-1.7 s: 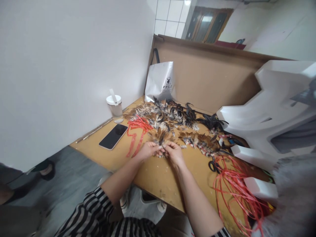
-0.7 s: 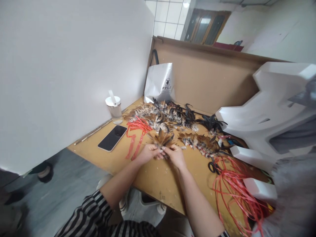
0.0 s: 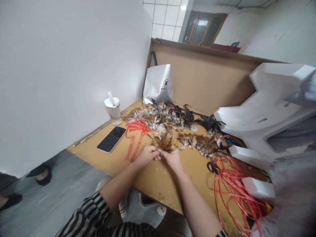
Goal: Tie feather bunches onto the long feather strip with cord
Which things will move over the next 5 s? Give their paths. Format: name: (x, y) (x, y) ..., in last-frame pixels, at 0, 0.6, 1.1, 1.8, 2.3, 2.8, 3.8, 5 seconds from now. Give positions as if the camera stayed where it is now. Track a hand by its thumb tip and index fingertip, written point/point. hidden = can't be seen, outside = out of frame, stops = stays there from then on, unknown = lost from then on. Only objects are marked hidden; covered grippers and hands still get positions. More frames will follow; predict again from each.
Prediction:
brown feather bunch: (162, 143) (141, 129) (122, 132) (125, 132) (151, 141) (148, 139) (150, 141) (133, 136)
short red cord piece: (138, 147) (137, 148) (135, 149) (144, 152) (152, 158) (149, 157) (150, 158) (131, 150)
left hand: (161, 152)/(160, 156) (143, 138)/(145, 139) (128, 139)/(129, 138) (131, 140)/(132, 139) (152, 151)/(153, 152) (150, 149)/(151, 151) (151, 151)/(151, 153) (136, 145)/(135, 146)
right hand: (159, 149)/(161, 152) (162, 147)/(161, 145) (139, 156)/(137, 155) (147, 150)/(148, 151) (157, 149)/(156, 151) (152, 152)/(152, 153) (153, 151)/(153, 152) (170, 145)/(171, 145)

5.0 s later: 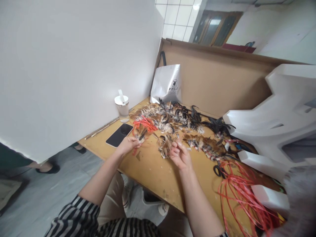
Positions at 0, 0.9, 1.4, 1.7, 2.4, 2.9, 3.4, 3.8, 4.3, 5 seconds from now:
brown feather bunch: (140, 134) (162, 140) (162, 138) (141, 119) (161, 132) (163, 134) (164, 139) (166, 141) (164, 142) (164, 145)
short red cord piece: (138, 146) (159, 153) (160, 150) (138, 145) (158, 144) (162, 146) (164, 151) (165, 153) (165, 150) (161, 156)
left hand: (143, 142)/(142, 143) (159, 149)/(158, 150) (158, 145)/(159, 145) (144, 128)/(146, 126) (160, 141)/(161, 142) (162, 143)/(162, 144) (162, 147)/(161, 148) (161, 150)/(162, 152) (164, 151)/(161, 154) (162, 161)/(159, 164)
right hand: (177, 144)/(178, 145) (162, 155)/(161, 155) (166, 148)/(164, 149) (148, 162)/(146, 161) (167, 144)/(161, 148) (169, 148)/(168, 150) (169, 156)/(166, 158) (170, 152)/(168, 154) (168, 150)/(167, 152) (164, 157)/(162, 160)

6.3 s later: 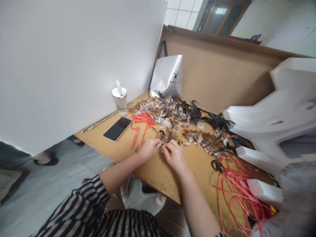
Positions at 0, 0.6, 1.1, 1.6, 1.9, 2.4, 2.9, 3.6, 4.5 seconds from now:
brown feather bunch: (164, 137) (166, 135) (164, 140) (170, 146) (170, 142) (167, 140) (164, 140) (158, 145) (153, 144)
short red cord piece: (161, 146) (165, 145) (158, 147) (162, 155) (163, 152) (164, 150) (158, 149) (156, 154) (154, 154)
left hand: (162, 145)/(162, 148) (165, 146)/(163, 149) (160, 149)/(158, 151) (162, 156)/(162, 159) (164, 153)/(163, 155) (163, 152)/(164, 154) (157, 148)/(153, 152) (157, 153)/(156, 157) (155, 156)/(154, 155)
right hand: (165, 148)/(163, 150) (167, 146)/(167, 148) (161, 150)/(158, 151) (163, 151)/(163, 151) (165, 150)/(165, 152) (164, 148)/(166, 149) (161, 147)/(164, 149) (157, 153)/(158, 154) (156, 154)/(155, 156)

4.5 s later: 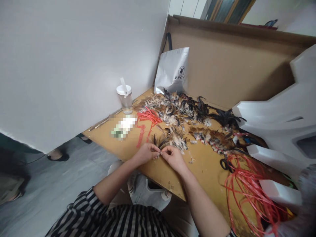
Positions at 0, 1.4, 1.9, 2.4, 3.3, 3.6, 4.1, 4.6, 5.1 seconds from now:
brown feather bunch: (159, 143) (157, 142) (158, 142) (158, 143) (159, 145) (159, 145) (159, 143) (159, 142) (167, 133)
short red cord piece: (160, 153) (159, 153) (161, 153) (158, 154) (158, 153) (158, 152) (157, 152) (157, 152) (165, 143)
left hand: (161, 154)/(161, 154) (160, 152)/(157, 152) (162, 156)/(160, 153) (157, 156)/(159, 156) (157, 153)/(159, 153) (157, 153)/(158, 154) (153, 154)/(156, 155) (153, 155)/(153, 156) (160, 142)/(158, 141)
right hand: (162, 153)/(162, 154) (162, 154)/(160, 156) (162, 151)/(161, 151) (160, 154)/(157, 155) (160, 153)/(157, 153) (161, 153)/(157, 153) (163, 151)/(161, 153) (163, 151)/(161, 153) (174, 141)/(171, 142)

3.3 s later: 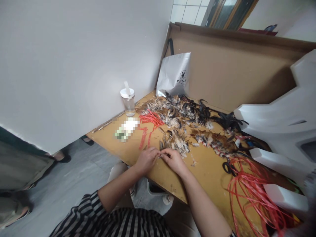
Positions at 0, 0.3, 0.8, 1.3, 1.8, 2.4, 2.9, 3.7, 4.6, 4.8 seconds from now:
brown feather bunch: (161, 147) (161, 147) (162, 145) (162, 144) (170, 135) (198, 132) (191, 132) (189, 132) stops
short red cord piece: (160, 155) (160, 155) (160, 154) (160, 154) (168, 145) (192, 141) (187, 142) (185, 140) stops
left hand: (160, 155)/(161, 155) (159, 155)/(161, 156) (156, 156)/(159, 157) (155, 157)/(156, 158) (163, 144)/(160, 143) (191, 141)/(189, 140) (186, 144)/(183, 143) (183, 140)/(181, 140) stops
right hand: (163, 155)/(159, 155) (163, 155)/(160, 155) (166, 153)/(164, 155) (166, 153)/(164, 155) (177, 143)/(173, 144) (195, 140)/(194, 143) (189, 141)/(189, 143) (188, 142)/(187, 143) (183, 141)/(185, 142) (185, 139)/(187, 143)

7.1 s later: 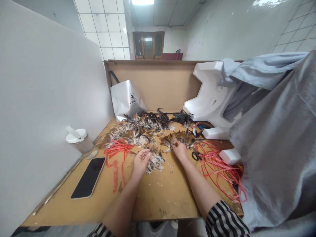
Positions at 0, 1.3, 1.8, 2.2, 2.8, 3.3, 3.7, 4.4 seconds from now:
brown feather bunch: (171, 140) (165, 144) stops
small tuft of brown feathers: hidden (142, 151) (130, 148) (139, 150) (148, 153) (148, 153) (148, 152) (124, 145)
left hand: (151, 154)/(149, 151) (140, 150)/(141, 151) (128, 148)/(130, 149) (138, 150)/(137, 150) (150, 157)/(152, 158) (151, 159)/(152, 162) (153, 160)/(154, 161) (124, 147)/(123, 148)
right hand: (174, 146)/(172, 144) (149, 169)/(149, 171) (152, 164)/(152, 167) (151, 159)/(153, 160) (151, 155)/(151, 155) (152, 155)/(150, 156) (151, 155)/(152, 157) (142, 160)/(143, 161)

